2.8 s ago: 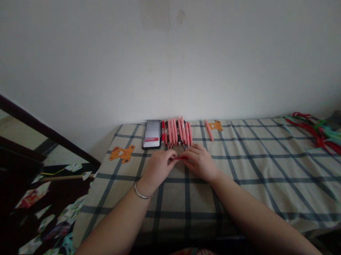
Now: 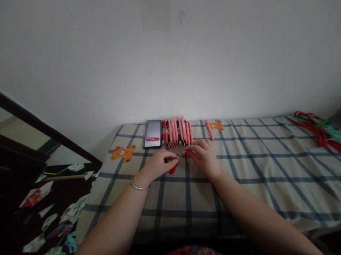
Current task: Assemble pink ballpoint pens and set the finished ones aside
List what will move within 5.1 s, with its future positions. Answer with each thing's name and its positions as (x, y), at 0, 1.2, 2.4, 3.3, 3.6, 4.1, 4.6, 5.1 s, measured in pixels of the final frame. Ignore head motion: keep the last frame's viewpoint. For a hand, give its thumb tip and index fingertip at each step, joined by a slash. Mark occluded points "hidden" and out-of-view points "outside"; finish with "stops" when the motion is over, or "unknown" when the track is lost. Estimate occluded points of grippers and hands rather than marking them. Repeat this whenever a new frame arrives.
red pen barrel: (174, 167) (174, 167) (169, 157) (169, 158) (170, 160) (172, 159) stops
thin red ink refill: (186, 151) (184, 149) (195, 146) (199, 146) (198, 145) (200, 151) (191, 151) (191, 152)
right hand: (189, 150)/(185, 149) (187, 154)/(180, 152) (196, 150)/(198, 149) (199, 150)/(202, 153) (199, 149)/(201, 153) (201, 150)/(200, 147) (196, 149)/(199, 146) (193, 152)/(196, 150)

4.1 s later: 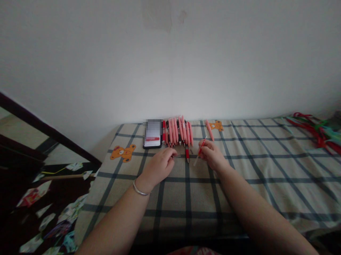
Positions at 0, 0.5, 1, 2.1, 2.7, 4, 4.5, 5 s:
thin red ink refill: (200, 152) (191, 151) (191, 152) (181, 157) (180, 161) (180, 155) stops
left hand: (171, 159)/(177, 157) (178, 161)/(182, 157) (179, 161)/(182, 157) (175, 160)/(176, 161) (180, 162)/(177, 160) (175, 157)/(174, 159) stops
right hand: (201, 150)/(200, 148) (196, 149)/(199, 146) (193, 152)/(196, 150) (188, 158)/(189, 157) (186, 160)/(187, 161) (193, 150)/(191, 148) (191, 152)/(191, 150) (196, 151)/(195, 153)

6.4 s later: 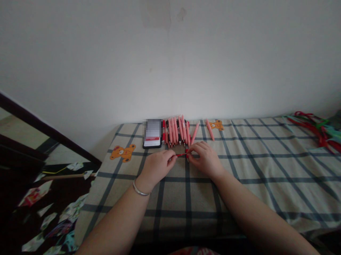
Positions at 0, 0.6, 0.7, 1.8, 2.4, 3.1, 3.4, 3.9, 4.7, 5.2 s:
red pen grip with metal tip: (187, 154) (187, 154) (187, 154) (187, 154) (188, 153) (193, 151) (194, 149) (191, 151) (186, 154) (189, 153)
right hand: (190, 154)/(189, 154) (188, 155)/(187, 156) (187, 156)/(186, 157) (190, 155)/(185, 152) (187, 158)/(188, 156) (195, 155)/(192, 150) (195, 154)/(190, 148) (193, 156)/(187, 151) (191, 157)/(184, 154) (189, 156)/(182, 150)

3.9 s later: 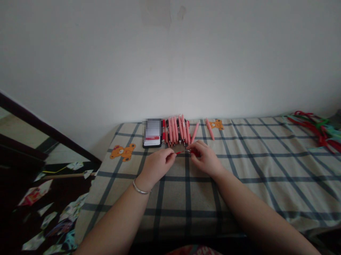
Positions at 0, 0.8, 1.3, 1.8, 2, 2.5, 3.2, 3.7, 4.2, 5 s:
red pen grip with metal tip: (191, 150) (186, 154) (189, 152) (186, 155) (186, 155) (186, 155) (183, 153) stops
right hand: (193, 156)/(187, 151) (191, 156)/(184, 153) (189, 156)/(182, 149) (186, 157)/(184, 151) (185, 157)/(185, 153) (185, 157)/(185, 155) (189, 156)/(186, 151) (188, 154)/(187, 154) stops

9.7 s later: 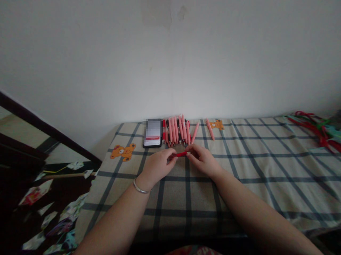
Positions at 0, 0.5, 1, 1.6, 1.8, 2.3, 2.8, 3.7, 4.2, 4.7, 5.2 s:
right hand: (187, 155)/(186, 152) (188, 154)/(186, 153) (188, 152)/(190, 156) (187, 154)/(187, 155) (188, 153)/(189, 156) (188, 152)/(190, 157) (187, 154)/(187, 154) (187, 153)/(190, 159) (187, 155)/(187, 156) (187, 153)/(190, 158) (187, 155)/(190, 160)

